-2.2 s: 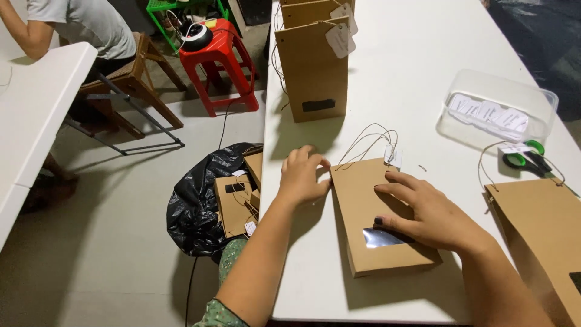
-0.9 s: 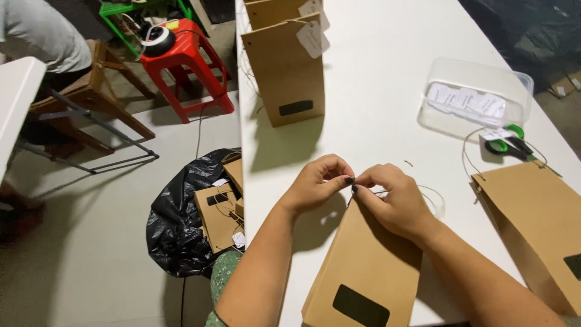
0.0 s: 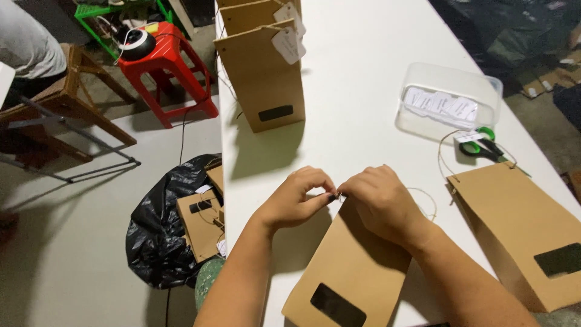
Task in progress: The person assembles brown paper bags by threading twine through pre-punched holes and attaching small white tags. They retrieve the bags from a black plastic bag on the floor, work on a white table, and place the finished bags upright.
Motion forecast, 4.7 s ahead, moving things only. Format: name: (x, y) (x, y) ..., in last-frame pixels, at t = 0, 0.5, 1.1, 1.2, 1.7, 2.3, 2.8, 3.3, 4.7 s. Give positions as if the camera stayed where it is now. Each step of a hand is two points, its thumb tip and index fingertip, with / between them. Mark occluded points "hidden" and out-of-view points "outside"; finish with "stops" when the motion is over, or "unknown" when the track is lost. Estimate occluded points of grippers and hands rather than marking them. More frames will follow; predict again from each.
brown paper bag with window, twine and white tag: (352, 265) (355, 274) (352, 279) (353, 280) (352, 280) (353, 287) stops
left hand: (334, 197)/(334, 198) (329, 206)/(325, 207) (331, 200)/(327, 203) (328, 202)/(328, 204) (329, 204)/(321, 212) (325, 203)/(327, 204) (324, 202)/(319, 210) (326, 205)/(324, 211) (322, 206)/(329, 203)
right hand: (349, 190)/(340, 194) (342, 203)/(338, 207) (340, 202)/(343, 206) (340, 203)/(341, 207) (339, 206)/(340, 209) (335, 207)/(335, 208) (338, 203)/(331, 204) (335, 206)/(336, 208) (339, 201)/(336, 201)

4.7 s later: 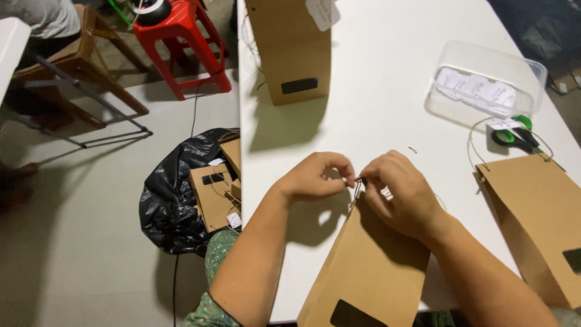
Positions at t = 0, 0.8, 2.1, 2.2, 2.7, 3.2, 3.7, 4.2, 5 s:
brown paper bag with window, twine and white tag: (372, 266) (369, 265) (360, 257) (362, 260) (354, 254) (356, 252) (332, 231) (337, 226) (385, 225)
left hand: (344, 185)/(352, 182) (356, 174)/(357, 178) (348, 175)/(348, 175) (348, 172)/(347, 174) (349, 169)/(347, 170) (350, 153)/(350, 152) (286, 117)/(286, 122) (281, 116)/(282, 122) (267, 116)/(265, 112)
right hand: (363, 181)/(360, 181) (370, 188)/(369, 178) (370, 186)/(367, 191) (378, 186)/(369, 189) (392, 163)/(386, 152) (370, 176)/(363, 163) (402, 149)/(390, 145) (380, 166)/(371, 153) (403, 169)/(395, 149)

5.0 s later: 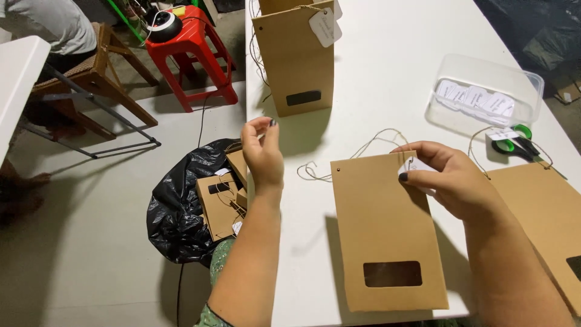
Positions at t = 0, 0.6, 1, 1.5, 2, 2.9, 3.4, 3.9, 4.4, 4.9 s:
brown paper bag with window, twine and white tag: (387, 231) (397, 226) (406, 231) (417, 223) (393, 245) (399, 219) (378, 223) (362, 227) (393, 202) (417, 176)
left hand: (272, 126)/(269, 122) (338, 167)/(328, 179) (330, 178)/(325, 186) (260, 142)/(258, 154) (335, 161)/(325, 141) (328, 161)/(331, 172) (336, 162)/(339, 171) (340, 182)/(335, 176) (324, 154)/(328, 163) (310, 150)/(310, 156)
right hand: (404, 176)/(395, 157) (399, 169)/(395, 148) (399, 172)/(398, 150) (413, 163)/(410, 142) (369, 192)/(368, 161) (400, 163)/(404, 140) (382, 168)/(385, 149) (405, 147)/(410, 134) (404, 142)/(406, 143) (442, 125)/(442, 119)

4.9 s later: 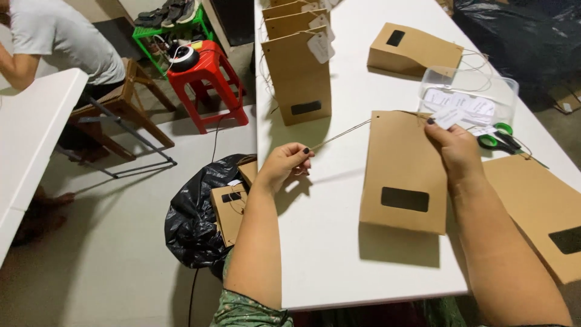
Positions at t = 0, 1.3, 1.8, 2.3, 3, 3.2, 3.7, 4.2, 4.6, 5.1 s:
brown paper bag with window, twine and white tag: (406, 171) (380, 220) (381, 198) (365, 193) (371, 167) (376, 156) (409, 127) (414, 124) (394, 130) (358, 148)
left hand: (310, 151)/(311, 157) (332, 147)/(336, 130) (338, 151)/(345, 153) (326, 146)/(331, 152) (310, 138)/(318, 143) (321, 148)/(326, 147) (319, 163)/(328, 158) (344, 178)/(365, 174) (350, 193)/(344, 198) (326, 201)/(318, 150)
right hand: (425, 125)/(425, 121) (366, 163)/(367, 162) (399, 136)/(399, 137) (405, 146)/(407, 123) (385, 151)/(390, 135) (397, 144)/(408, 131) (438, 123)/(451, 114) (446, 122)/(455, 113) (417, 127)/(434, 115) (380, 155)/(394, 132)

